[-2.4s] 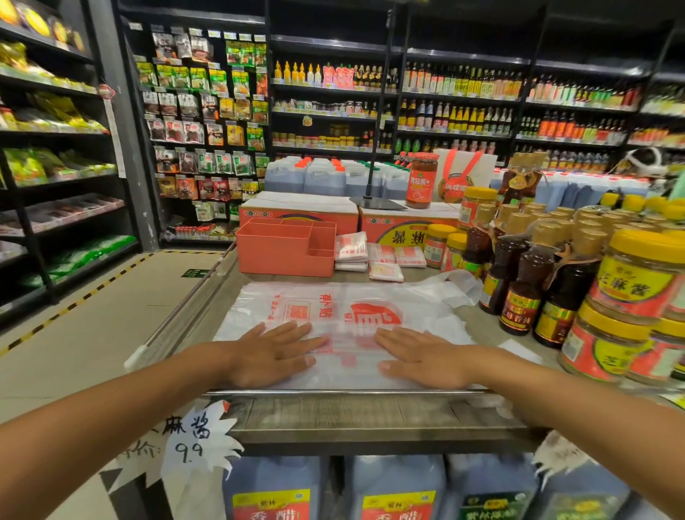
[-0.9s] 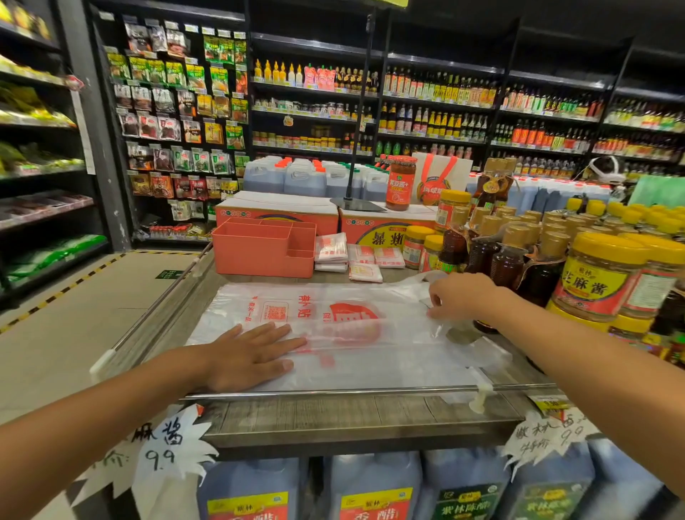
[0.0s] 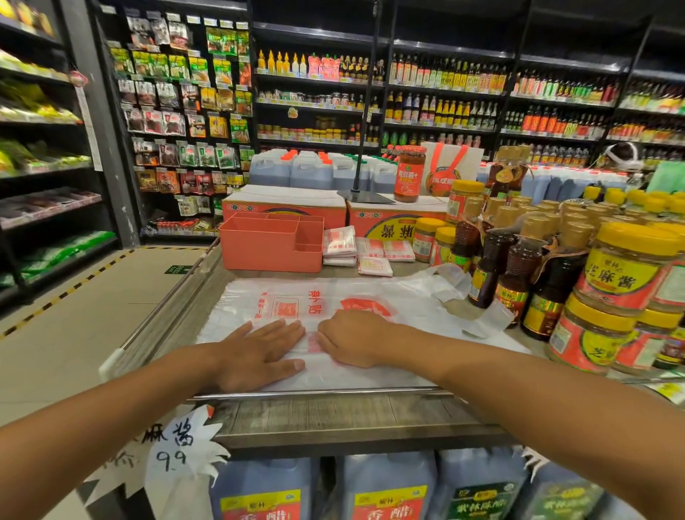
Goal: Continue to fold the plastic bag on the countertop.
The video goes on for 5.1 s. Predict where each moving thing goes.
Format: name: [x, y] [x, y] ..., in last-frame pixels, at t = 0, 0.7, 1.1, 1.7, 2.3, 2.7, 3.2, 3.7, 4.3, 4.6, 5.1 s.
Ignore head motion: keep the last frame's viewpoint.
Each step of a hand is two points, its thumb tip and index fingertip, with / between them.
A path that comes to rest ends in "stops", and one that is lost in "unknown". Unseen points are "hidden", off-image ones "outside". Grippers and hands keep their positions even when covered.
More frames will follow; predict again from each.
left hand: [303, 363]/[305, 328] [302, 364]/[306, 329] [301, 357]/[306, 329] [274, 319]/[284, 316] [261, 328]/[277, 312] [264, 303]/[281, 285] [276, 302]/[285, 280] [315, 328]/[316, 304] [314, 330]/[315, 303] [313, 328]/[316, 304] [307, 326]/[316, 299]
right hand: [319, 333]/[338, 345] [401, 329]/[422, 343] [396, 334]/[418, 338] [399, 333]/[390, 324] [402, 326]/[395, 324] [393, 306]/[386, 298] [383, 305]/[377, 288] [350, 313]/[341, 294] [385, 330]/[385, 304] [401, 331]/[402, 305] [400, 322]/[389, 304]

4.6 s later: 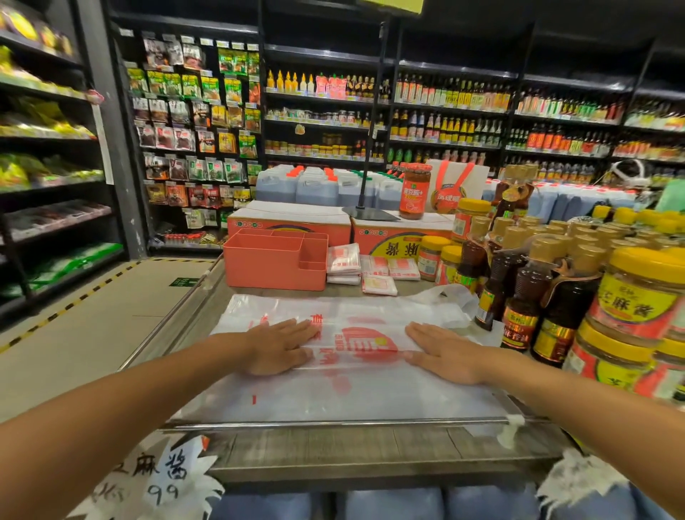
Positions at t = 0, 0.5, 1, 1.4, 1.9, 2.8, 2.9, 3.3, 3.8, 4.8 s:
translucent white plastic bag with red print: [351, 335] [349, 333] [345, 328] [342, 325] [331, 327] [325, 334] [338, 331] [343, 331] [307, 326] [314, 201]
left hand: [315, 351]/[318, 324] [309, 349]/[318, 320] [287, 328]/[300, 312] [302, 325]/[303, 289] [299, 331]/[305, 311] [270, 335]/[261, 310] [271, 335]/[262, 311] [272, 336]/[263, 311] [272, 336]/[263, 310] [283, 214]/[236, 192]
right hand: [405, 355]/[407, 327] [405, 346]/[393, 325] [412, 332]/[405, 329] [401, 331]/[390, 307] [361, 333]/[359, 314] [325, 347]/[330, 320] [351, 346]/[355, 320] [407, 349]/[411, 322] [306, 348]/[305, 331] [300, 182]/[315, 198]

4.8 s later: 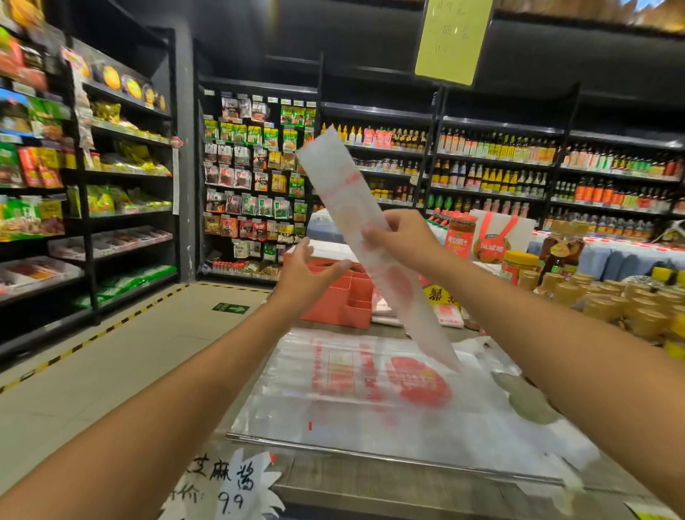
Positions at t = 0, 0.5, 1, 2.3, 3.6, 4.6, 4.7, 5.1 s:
translucent white plastic bag with red print: [377, 249] [412, 214] [426, 297] [418, 413] [415, 396] [400, 377] stops
left hand: [350, 258]/[307, 235] [413, 253]/[413, 244] [432, 332]/[433, 324] [429, 414]/[446, 426] [393, 407]/[400, 366] [391, 398]/[390, 394] [391, 398]/[392, 389] [384, 391]/[379, 355]
right hand: [367, 232]/[378, 246] [411, 126]/[408, 128] [416, 214]/[418, 213] [431, 407]/[418, 403] [437, 408]/[449, 409] [405, 350]/[413, 357] [403, 350]/[410, 363] [407, 348]/[415, 362]

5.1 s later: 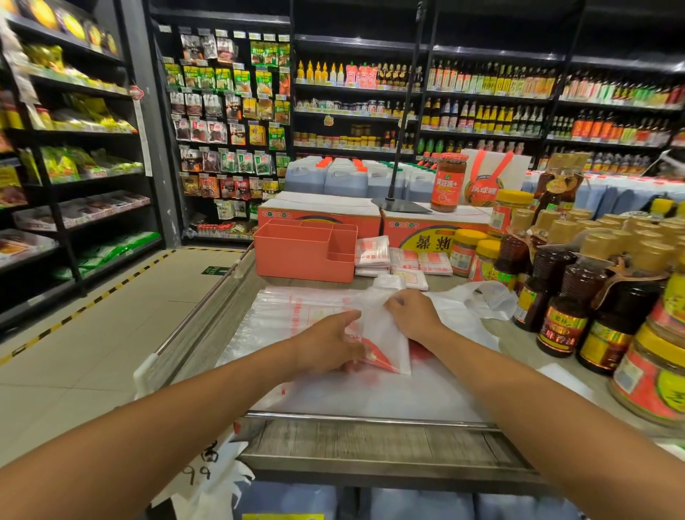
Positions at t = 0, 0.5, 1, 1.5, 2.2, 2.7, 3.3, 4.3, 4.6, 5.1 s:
translucent white plastic bag with red print: [382, 330] [386, 331] [383, 329] [384, 328] [382, 326] [391, 323] [387, 327] [388, 327] [389, 326] [387, 316]
left hand: [365, 347]/[360, 310] [377, 384]/[388, 349] [382, 396]/[390, 354] [382, 392]/[390, 354] [379, 373]/[393, 347] [387, 355]/[390, 333] [387, 357]/[391, 330] [375, 328]/[379, 330] [373, 333]/[374, 331] [364, 334]/[366, 313]
right hand: [391, 300]/[399, 314] [395, 303]/[399, 316] [389, 288]/[403, 307] [404, 274]/[405, 278] [391, 354]/[387, 322] [398, 346]/[397, 321] [412, 367]/[398, 327] [401, 343]/[398, 331] [407, 334]/[408, 336] [404, 327]/[413, 334]

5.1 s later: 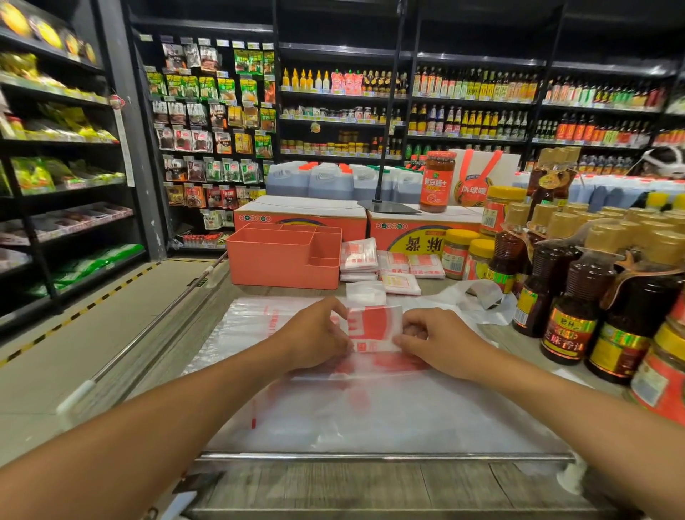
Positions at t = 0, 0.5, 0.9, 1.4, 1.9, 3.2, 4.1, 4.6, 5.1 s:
translucent white plastic bag with red print: [374, 325] [377, 327] [371, 329] [369, 330] [369, 328] [373, 330] [370, 333] [379, 342] [378, 345]
left hand: [349, 346]/[349, 322] [355, 336]/[355, 317] [357, 338]/[351, 315] [355, 341]/[359, 343] [342, 333]/[353, 322] [350, 340]/[358, 324] [354, 340]/[347, 321] [366, 352]/[375, 325] [371, 357]/[376, 328]
right hand: [393, 337]/[404, 344] [395, 326]/[404, 334] [394, 333]/[389, 315] [385, 341]/[384, 342] [383, 344]/[382, 331] [376, 352]/[382, 320] [387, 334]/[382, 312] [388, 337]/[379, 324] [372, 351]/[367, 335]

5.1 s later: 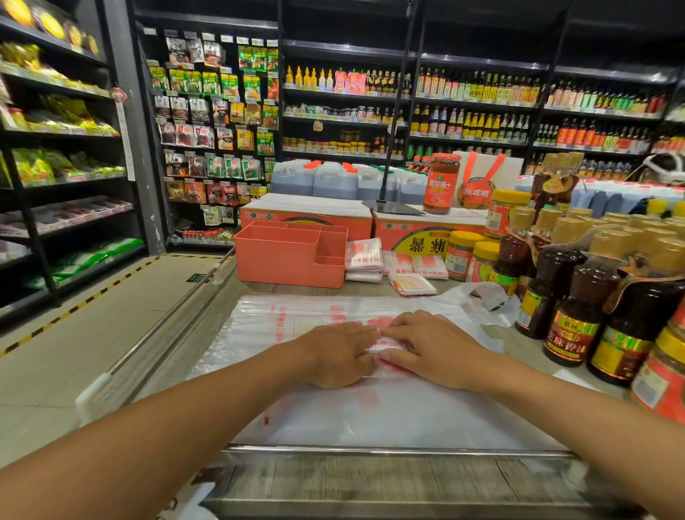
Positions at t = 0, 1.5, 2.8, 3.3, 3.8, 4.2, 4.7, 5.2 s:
translucent white plastic bag with red print: [385, 344] [411, 267] [399, 274] stops
translucent white plastic bag with red print: [377, 384] [377, 384] [377, 384] [377, 384] [377, 384] [377, 384] [377, 384] [366, 365]
left hand: [379, 356]/[383, 327] [357, 335]/[367, 318] [363, 337]/[371, 326] [364, 337]/[370, 326] [362, 335]/[367, 329] [356, 347]/[363, 337] [322, 401]/[332, 385] [309, 389]/[324, 375]
right hand: [380, 350]/[374, 334] [428, 268]/[425, 263] [410, 288]/[406, 282] [403, 287]/[399, 278] [403, 288]/[398, 275] [405, 332]/[397, 323] [447, 433]/[432, 388] [444, 402]/[434, 391]

